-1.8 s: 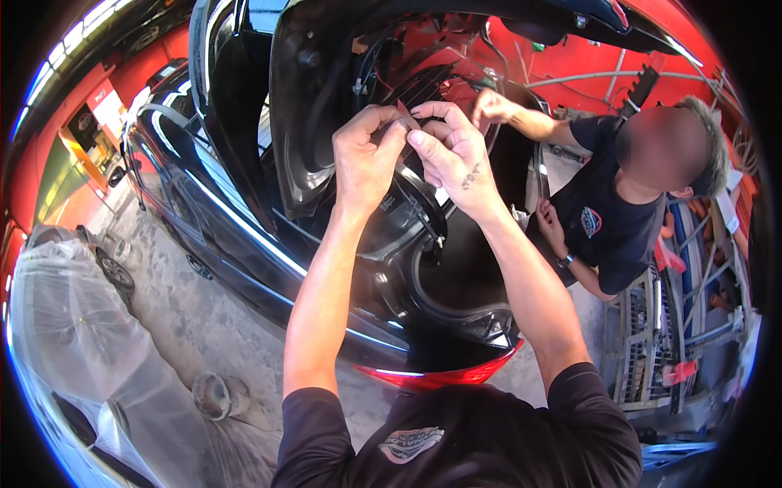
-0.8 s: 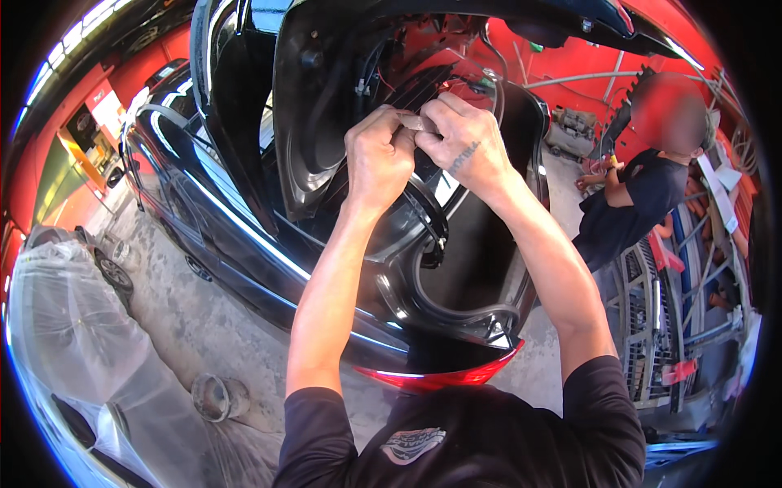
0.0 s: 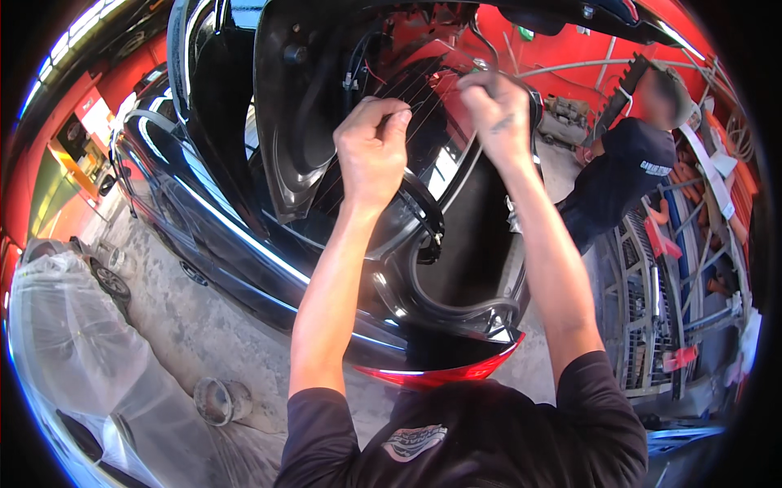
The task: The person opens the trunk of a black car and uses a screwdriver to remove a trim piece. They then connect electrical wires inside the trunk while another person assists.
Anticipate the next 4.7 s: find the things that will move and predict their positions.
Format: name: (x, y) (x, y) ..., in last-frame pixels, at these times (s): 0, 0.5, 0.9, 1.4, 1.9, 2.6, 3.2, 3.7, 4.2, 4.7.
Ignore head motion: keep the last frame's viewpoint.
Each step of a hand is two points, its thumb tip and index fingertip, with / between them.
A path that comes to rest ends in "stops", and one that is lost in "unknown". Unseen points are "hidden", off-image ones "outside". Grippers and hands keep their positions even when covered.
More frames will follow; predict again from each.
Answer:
small metal cutter blade: (423, 112) (434, 109) (413, 121) (414, 122) (407, 116) (402, 114) (402, 114) (403, 115) (407, 113) (415, 116)
thin red and black electrical wire: (409, 107) (411, 107) (407, 109) (408, 110) (400, 108) (393, 104) (392, 103) (393, 103) (398, 103) (409, 112)
right hand: (464, 88)/(459, 82) (446, 123)/(430, 104) (420, 136)/(416, 111) (419, 137)/(416, 112) (414, 131)/(415, 117) (410, 129)/(409, 111) (406, 131)/(407, 109) (407, 129)/(408, 108) (412, 131)/(410, 109) (424, 128)/(419, 110)

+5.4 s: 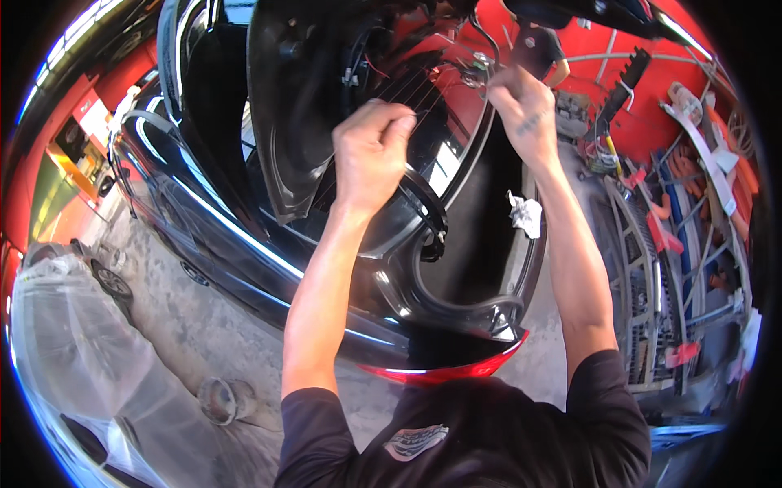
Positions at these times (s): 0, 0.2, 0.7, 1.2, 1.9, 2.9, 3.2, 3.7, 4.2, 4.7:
small metal cutter blade: (441, 92) (449, 87) (416, 112) (412, 116) (412, 113) (463, 105) (464, 98) (451, 99) (451, 98) (410, 117)
left hand: (407, 115)/(407, 112) (403, 108)/(402, 103) (405, 112)/(406, 106) (401, 114)/(403, 107) (404, 115)/(408, 109) (404, 118)/(402, 104) (403, 122)/(392, 95) (406, 119)/(405, 117) (398, 106)/(400, 107) (395, 109)/(402, 108)
right hand: (493, 88)/(491, 88) (460, 93)/(449, 83) (422, 129)/(417, 104) (420, 129)/(413, 107) (420, 131)/(422, 107) (433, 112)/(427, 114) (435, 100)/(426, 108) (425, 113)/(420, 113) (467, 104)/(442, 93) (418, 133)/(414, 101)

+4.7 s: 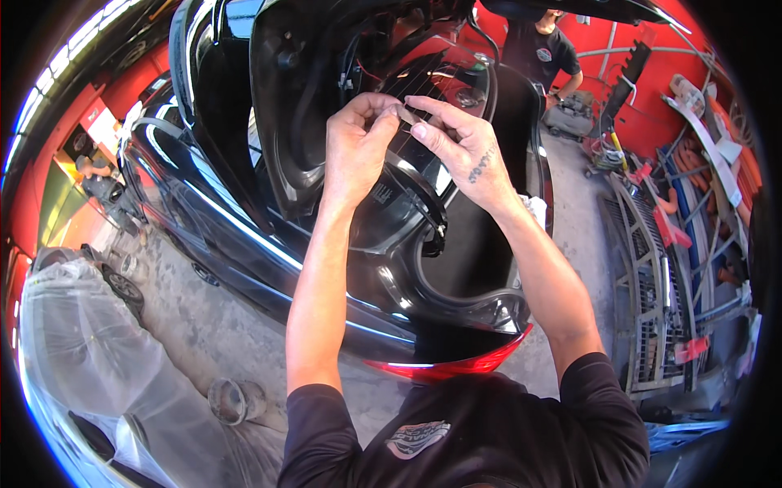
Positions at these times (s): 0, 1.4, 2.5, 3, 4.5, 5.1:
small metal cutter blade: (407, 116) (406, 114) (406, 120) (395, 116) (402, 107) (381, 109)
thin red and black electrical wire: (400, 109) (397, 107) (399, 116) (388, 114) (397, 102) (372, 107)
left hand: (394, 109)/(400, 108) (398, 116)/(400, 112) (397, 124)/(395, 116) (385, 124)/(389, 118) (394, 107)/(399, 108) (373, 112)/(376, 112)
right hand: (415, 131)/(411, 101) (415, 123)/(410, 109) (414, 126)/(409, 116) (405, 126)/(400, 116) (409, 112)/(407, 105) (390, 115)/(384, 104)

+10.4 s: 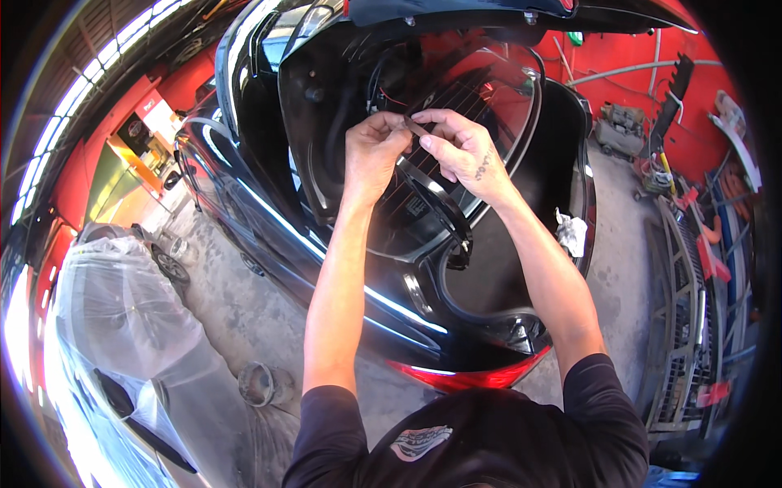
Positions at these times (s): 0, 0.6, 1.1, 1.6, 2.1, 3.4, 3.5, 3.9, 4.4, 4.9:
small metal cutter blade: (417, 128) (422, 131) (431, 128) (430, 129) (436, 120) (432, 135) stops
thin red and black electrical wire: (407, 121) (414, 123) (422, 124) (425, 128) (430, 120) (425, 127) stops
left hand: (407, 129)/(412, 124) (417, 132)/(416, 126) (418, 129)/(417, 126) (423, 135)/(422, 131) stops
right hand: (426, 142)/(416, 126) (431, 142)/(423, 126) (436, 137)/(429, 120) (438, 138)/(437, 126) (443, 132)/(449, 122) (435, 147)/(436, 127) (436, 146)/(436, 125) (432, 146)/(433, 131) stops

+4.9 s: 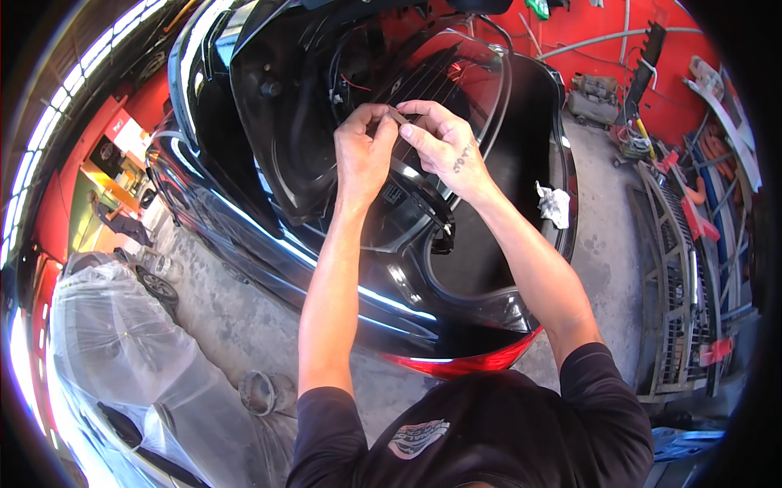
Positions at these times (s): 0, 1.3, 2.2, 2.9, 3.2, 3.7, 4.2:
left hand: (390, 115)/(391, 114) (384, 115)/(389, 116) (383, 112)/(385, 115) (380, 113)/(386, 112) (374, 113)/(385, 115) (374, 112)/(384, 118) (382, 110)/(387, 117)

